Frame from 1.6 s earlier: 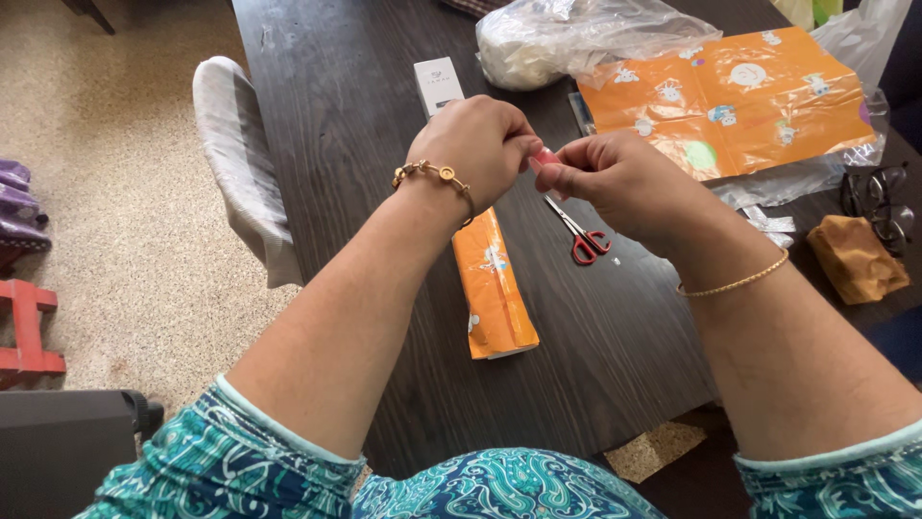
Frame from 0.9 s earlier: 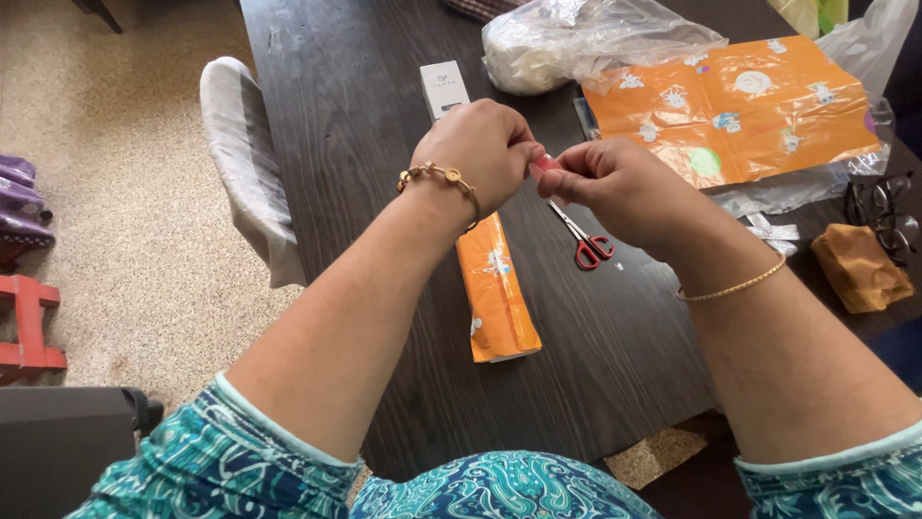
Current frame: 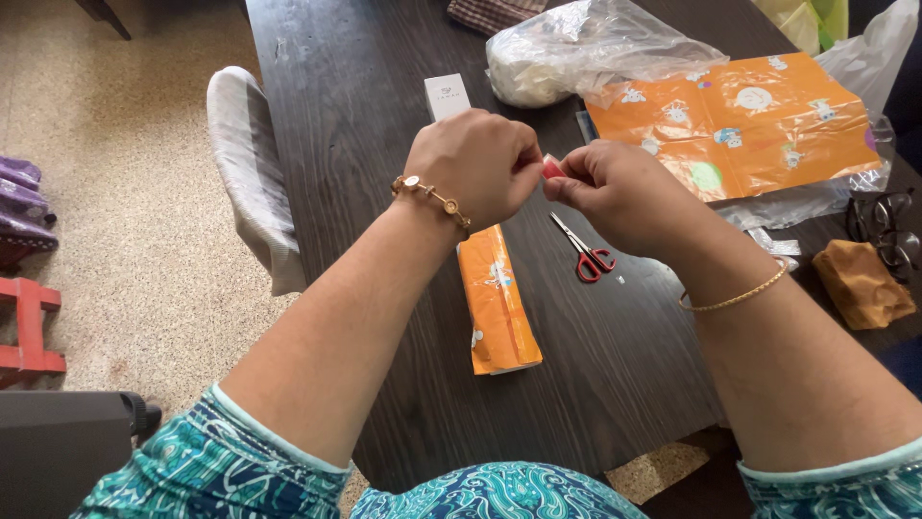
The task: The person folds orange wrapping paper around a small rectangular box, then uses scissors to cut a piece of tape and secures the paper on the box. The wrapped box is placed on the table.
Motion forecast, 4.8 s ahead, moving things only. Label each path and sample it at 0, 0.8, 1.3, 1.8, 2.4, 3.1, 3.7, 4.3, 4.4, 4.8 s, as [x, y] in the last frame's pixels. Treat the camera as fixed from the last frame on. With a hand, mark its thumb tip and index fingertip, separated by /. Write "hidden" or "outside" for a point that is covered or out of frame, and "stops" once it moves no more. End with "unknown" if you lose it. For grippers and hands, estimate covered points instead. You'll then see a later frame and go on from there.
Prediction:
small roll of clear tape: [552, 169] [548, 173] [551, 188] [562, 208] [522, 194] [496, 239] [499, 254] [503, 255] [499, 263] [401, 300]
red-handled scissors: [583, 252] [583, 252] [583, 252] [583, 252] [583, 252] [589, 235] [590, 236] [595, 242] [597, 244] [615, 269]
piece of clear tape: hidden hidden hidden hidden hidden hidden hidden hidden [525, 190] [505, 160]
left hand: [529, 169]/[522, 168] [523, 148]/[514, 154] [513, 135]/[515, 153] [526, 153]/[532, 170] [493, 140]/[499, 156] [483, 169]/[480, 179] [515, 186]/[515, 197] [517, 188]/[516, 193] [517, 189]/[512, 199] [498, 164]/[502, 167]
right hand: [542, 186]/[560, 198] [546, 196]/[558, 201] [559, 209]/[550, 208] [567, 208]/[554, 217] [633, 282]/[650, 283] [602, 263]/[614, 273] [614, 271]/[637, 269] [611, 281]/[634, 276] [617, 283]/[639, 277] [624, 295]/[634, 290]

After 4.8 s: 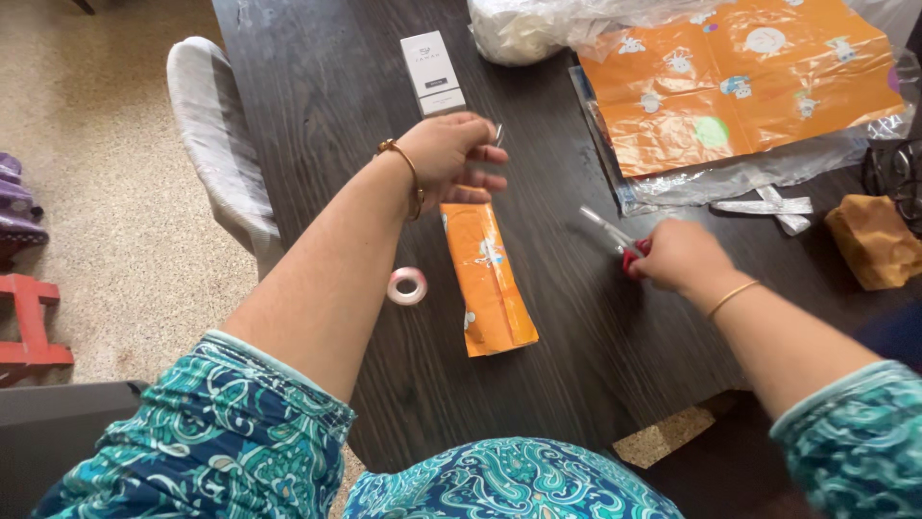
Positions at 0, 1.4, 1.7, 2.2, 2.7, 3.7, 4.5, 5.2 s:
piece of clear tape: [498, 133] [514, 135] [523, 134] [523, 126] [488, 214] hidden hidden hidden
left hand: [491, 137]/[496, 140] [502, 153]/[499, 144] [490, 158]/[486, 149] [450, 135]/[448, 132] [473, 219]/[441, 207] [473, 223]/[459, 198] [475, 223]/[466, 214] [475, 222]/[463, 210]
right hand: [631, 268]/[642, 262] [528, 130]/[525, 145] [536, 128]/[533, 142] [540, 117]/[531, 132] [490, 211]/[497, 180] [485, 216]/[497, 168] [478, 193]/[475, 199] [478, 196]/[476, 197]

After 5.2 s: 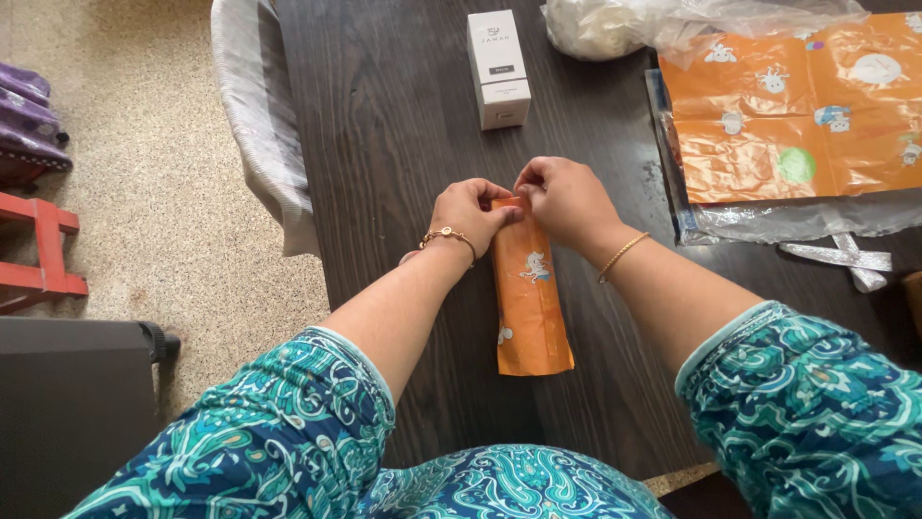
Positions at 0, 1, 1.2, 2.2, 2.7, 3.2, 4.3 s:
box wrapped in orange paper: [529, 287] [527, 285] [526, 285] [527, 284] [525, 282] [525, 268] [554, 178]
left hand: [520, 214]/[508, 200] [519, 213]/[502, 200] [520, 215]/[500, 202] [517, 214]/[494, 201] [514, 211]/[480, 175] [506, 219]/[491, 202] [565, 240]/[516, 206]
right hand: [527, 188]/[524, 189] [516, 195]/[519, 192] [517, 193]/[530, 167] [517, 200]/[509, 195] [556, 224]/[568, 185] [495, 316]/[564, 246] [561, 192]/[576, 150]

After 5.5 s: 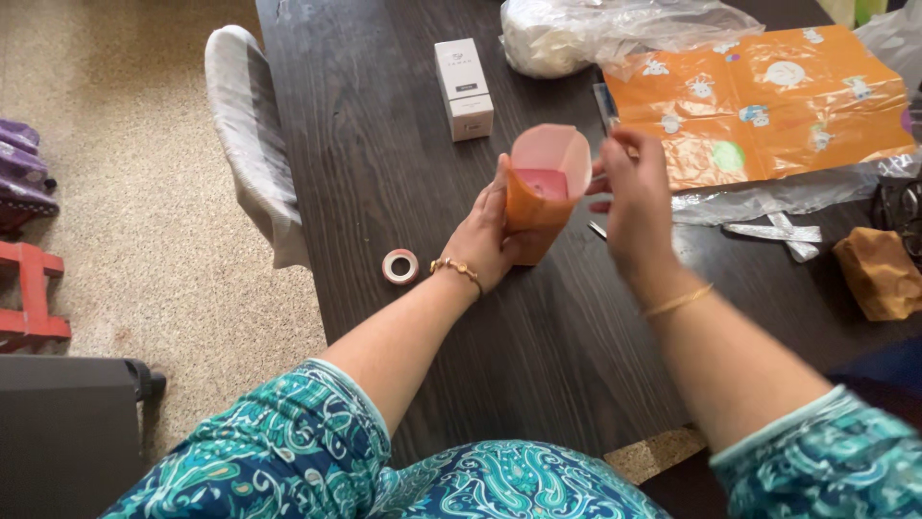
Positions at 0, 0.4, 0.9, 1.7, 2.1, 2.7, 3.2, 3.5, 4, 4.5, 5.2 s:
box wrapped in orange paper: [542, 199] [539, 199] [537, 190] [536, 181] [534, 184] [542, 188] [537, 190] [534, 190] [534, 180] [532, 181] [537, 188]
left hand: [518, 240]/[497, 152] [513, 237]/[498, 174] [526, 204]/[507, 156] [525, 186]/[505, 162] [517, 186]/[498, 159] [518, 186]/[498, 173] [511, 142]/[501, 165] [537, 173]/[469, 108] [521, 205]/[489, 148] [526, 199]/[492, 147] [528, 217]/[505, 167]
right hand: [611, 155]/[611, 140] [540, 245]/[568, 200] [545, 205]/[541, 173] [555, 186]/[548, 185] [571, 147]/[566, 137] [543, 194]/[540, 183] [538, 194]/[558, 155] [544, 202]/[564, 155] [540, 203]/[565, 156] [541, 229]/[537, 186] [534, 185]/[553, 151]

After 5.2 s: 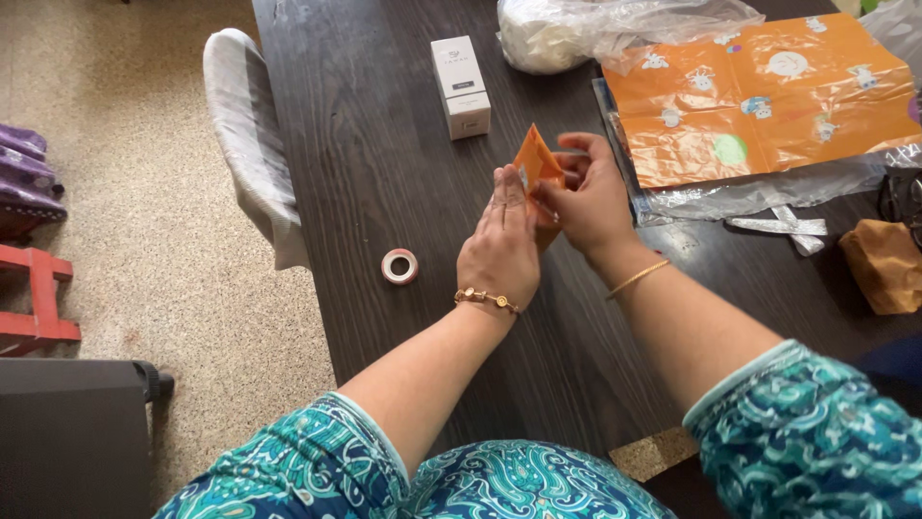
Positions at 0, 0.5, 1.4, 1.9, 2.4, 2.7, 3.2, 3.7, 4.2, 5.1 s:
box wrapped in orange paper: [540, 187] [543, 204] [535, 210] [541, 206] [540, 218] [536, 224] [533, 226] [531, 226] [537, 216] [532, 195]
left hand: [531, 217]/[508, 166] [530, 223]/[529, 169] [529, 219]/[524, 183] [539, 220]/[524, 153] [525, 185]/[535, 173] [525, 189]/[533, 177] [520, 195]/[524, 182] [515, 190]/[527, 182] [529, 196]/[527, 157] [526, 202]/[513, 138]
right hand: [538, 184]/[557, 149] [543, 166]/[532, 157] [533, 191]/[523, 159] [551, 173]/[536, 167] [566, 203]/[542, 161] [553, 188]/[540, 172] [552, 189]/[535, 175] [565, 210]/[538, 187] [549, 200]/[570, 171] [546, 184]/[561, 177]

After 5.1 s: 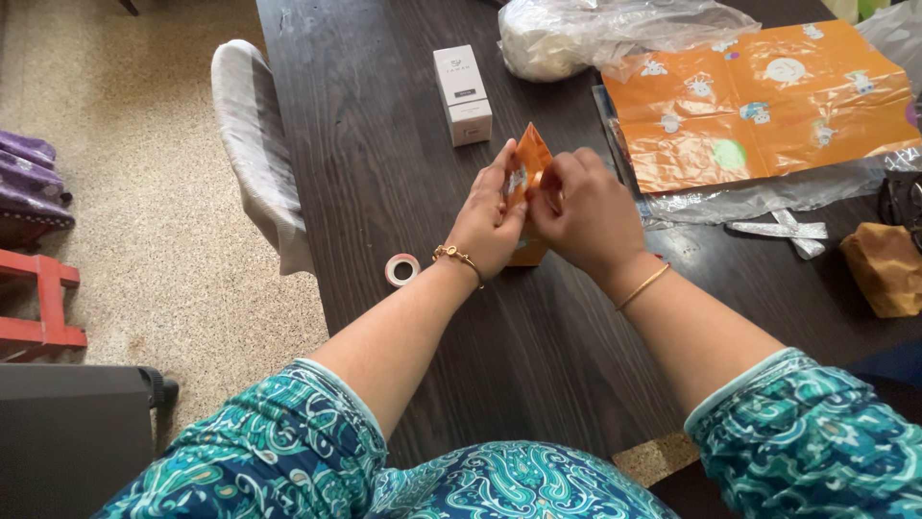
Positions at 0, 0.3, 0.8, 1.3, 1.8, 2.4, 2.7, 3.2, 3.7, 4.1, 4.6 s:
box wrapped in orange paper: [527, 199] [535, 190] [541, 200] [535, 213] [531, 217] [528, 216] [524, 219] [527, 212] [527, 216] [523, 227] [521, 223]
left hand: [521, 207]/[508, 142] [530, 187]/[505, 127] [536, 181]/[517, 126] [541, 187]/[538, 152] [547, 191]/[543, 167] [536, 177]/[543, 165] [527, 175]/[533, 166] [520, 198]/[524, 160] [517, 191]/[527, 167] [511, 194]/[519, 193] [512, 203]/[511, 206]
right hand: [542, 189]/[556, 181] [546, 180]/[567, 181] [555, 173]/[575, 169] [561, 167]/[570, 168] [557, 148]/[569, 144] [540, 190]/[562, 187] [535, 194]/[554, 196] [533, 204]/[543, 198] [546, 201]/[570, 165] [538, 209]/[539, 197] [551, 219]/[532, 204]

